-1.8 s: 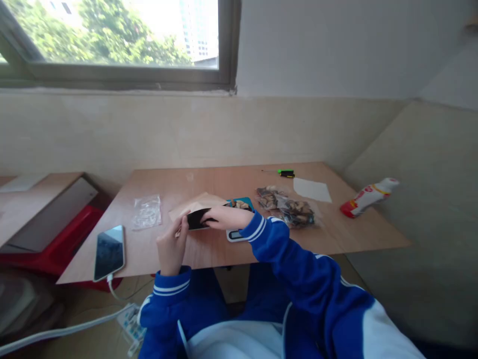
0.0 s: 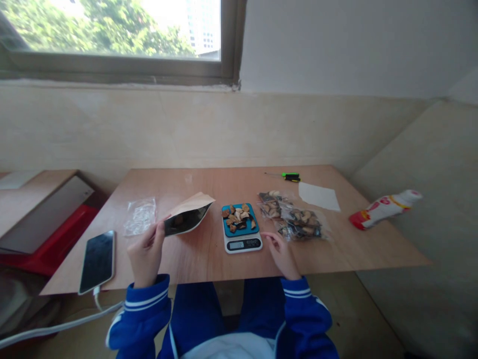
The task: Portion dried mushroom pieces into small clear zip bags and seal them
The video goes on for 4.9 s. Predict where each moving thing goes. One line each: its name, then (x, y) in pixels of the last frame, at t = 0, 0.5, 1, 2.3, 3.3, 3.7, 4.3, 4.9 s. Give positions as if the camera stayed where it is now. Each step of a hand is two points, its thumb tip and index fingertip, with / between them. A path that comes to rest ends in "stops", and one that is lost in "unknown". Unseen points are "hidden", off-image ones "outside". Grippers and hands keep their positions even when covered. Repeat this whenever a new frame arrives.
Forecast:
brown paper pouch with red label: (188, 215) (191, 217) (187, 204) (188, 187) stops
small clear zip bag: (140, 216) (140, 216) (140, 216) (144, 207) (193, 225) (208, 227) (212, 230) (216, 224)
handful of dried mushroom pieces: (242, 216) (242, 216) (242, 216) (242, 216) (242, 216) (241, 218) (242, 203) (226, 210)
left hand: (162, 226)/(164, 219) (166, 226)/(168, 219) (163, 199)/(166, 202) (139, 222)/(139, 221) (191, 227)/(190, 229) (203, 222)/(198, 230) (206, 222)/(202, 231) (212, 212)/(211, 216)
right hand: (268, 237)/(261, 235) (270, 245)/(263, 242) (269, 246)/(263, 244) (256, 242)/(248, 241) (236, 229)/(237, 210) (242, 223)/(236, 213) (245, 208)/(242, 199) (232, 210)/(225, 207)

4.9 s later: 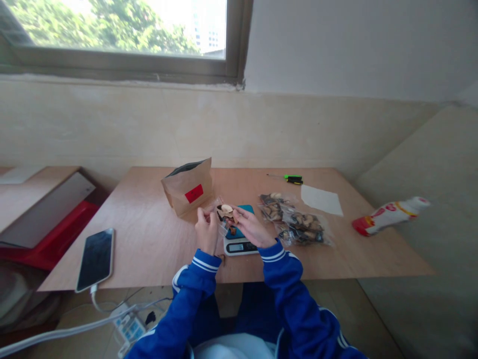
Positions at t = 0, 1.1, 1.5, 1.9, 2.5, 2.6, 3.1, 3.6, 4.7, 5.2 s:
small clear zip bag: (216, 225) (200, 226) (203, 227) (201, 228) (202, 228) (204, 228) (211, 228) (210, 227) (213, 228) (215, 230)
handful of dried mushroom pieces: (231, 226) (231, 226) (231, 226) (231, 226) (228, 217) (229, 217) (220, 208) (206, 220) hidden hidden
few dried mushroom pieces: hidden (253, 227) (253, 227) (253, 227) (253, 227) (253, 227) (253, 227) (253, 227) (243, 223) (247, 218)
left hand: (212, 213)/(211, 217) (190, 218)/(187, 224) (195, 218)/(192, 225) (193, 218)/(189, 225) (194, 218)/(190, 225) (195, 218)/(192, 225) (205, 218)/(202, 224) (201, 218)/(199, 224) (204, 220)/(202, 226) (207, 220)/(206, 226)
right hand: (232, 212)/(225, 208) (224, 262)/(223, 255) (230, 228)/(227, 226) (227, 218)/(226, 203) (227, 219)/(223, 217) (229, 216)/(225, 215) (230, 203)/(222, 200) (215, 221)/(206, 215) (240, 225)/(237, 219) (240, 219)/(241, 211)

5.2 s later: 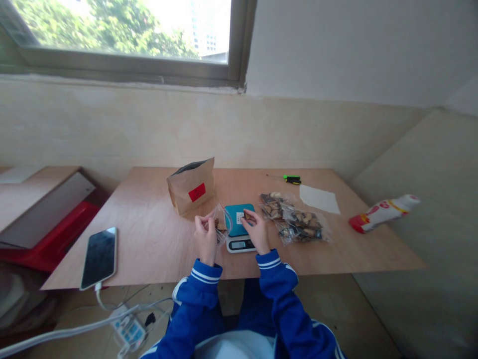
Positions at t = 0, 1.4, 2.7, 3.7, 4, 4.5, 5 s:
small clear zip bag: (219, 227) (227, 225) (195, 227) (212, 233) (234, 231) (237, 239) (238, 240)
left hand: (211, 217)/(209, 224) (212, 215)/(212, 221) (171, 226)/(175, 229) (186, 225)/(190, 226) (212, 218)/(212, 220) (211, 225)/(209, 226) (214, 225)/(213, 227)
right hand: (242, 217)/(243, 210) (231, 238)/(235, 217) (243, 247)/(260, 220) (247, 230)/(239, 213) (254, 217)/(250, 217) (260, 226)/(252, 227) (261, 227)/(256, 226)

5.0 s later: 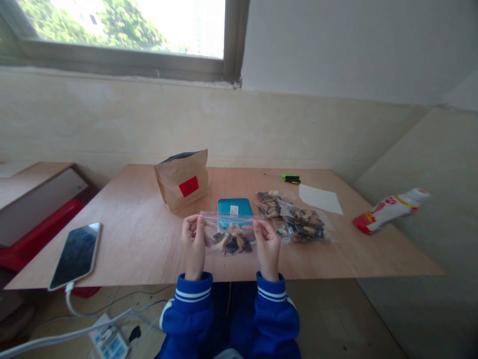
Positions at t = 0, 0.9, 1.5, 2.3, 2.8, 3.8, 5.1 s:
small clear zip bag: (229, 235) (232, 239) (233, 238) (242, 235) (240, 228) (234, 244) (235, 243)
left hand: (203, 218)/(202, 221) (200, 222)/(200, 224) (202, 224)/(203, 227) (245, 215)/(247, 213) (245, 209)/(244, 211) (233, 234)/(234, 236) (223, 229)/(223, 231)
right hand: (255, 221)/(250, 222) (267, 226)/(252, 233) (260, 226)/(253, 230) (255, 209)/(253, 217) (245, 203)/(245, 206) (236, 229)/(233, 228) (241, 232)/(238, 240)

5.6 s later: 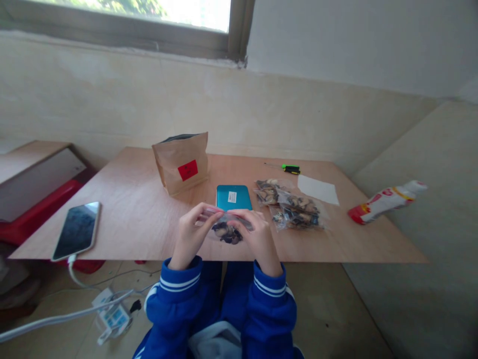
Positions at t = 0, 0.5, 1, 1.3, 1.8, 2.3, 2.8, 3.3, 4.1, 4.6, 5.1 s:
small clear zip bag: (228, 228) (225, 225) (225, 222) (221, 222) (223, 221) (220, 223) (222, 224) (221, 228) (219, 232) (217, 224) (278, 188)
left hand: (222, 214)/(220, 215) (198, 212)/(198, 213) (209, 215)/(208, 212) (205, 213)/(204, 212) (209, 217)/(208, 212) (210, 215)/(208, 215) (216, 219)/(214, 219) (217, 222)/(216, 221) (205, 216)/(209, 219) (185, 207)/(195, 205) (188, 207)/(198, 207)
right hand: (227, 221)/(226, 216) (249, 214)/(247, 212) (248, 208)/(245, 212) (241, 212)/(238, 209) (235, 213)/(232, 217) (231, 217)/(228, 216) (238, 214)/(232, 221) (231, 217)/(221, 221) (223, 220)/(220, 221) (231, 226)/(232, 214) (293, 180)/(295, 178)

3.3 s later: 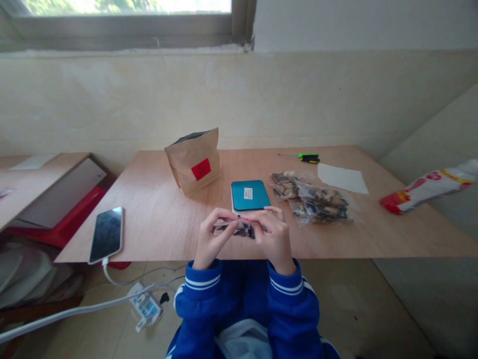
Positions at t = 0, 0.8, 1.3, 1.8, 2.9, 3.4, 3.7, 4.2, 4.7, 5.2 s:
small clear zip bag: (240, 227) (239, 231) (236, 223) (298, 180) (287, 183) stops
left hand: (237, 222)/(236, 221) (224, 217)/(228, 219) (203, 209)/(213, 206) (205, 208)/(215, 207) unknown
right hand: (251, 216)/(241, 221) (244, 220)/(239, 221) (252, 225)/(251, 212) (315, 171)/(317, 168) unknown

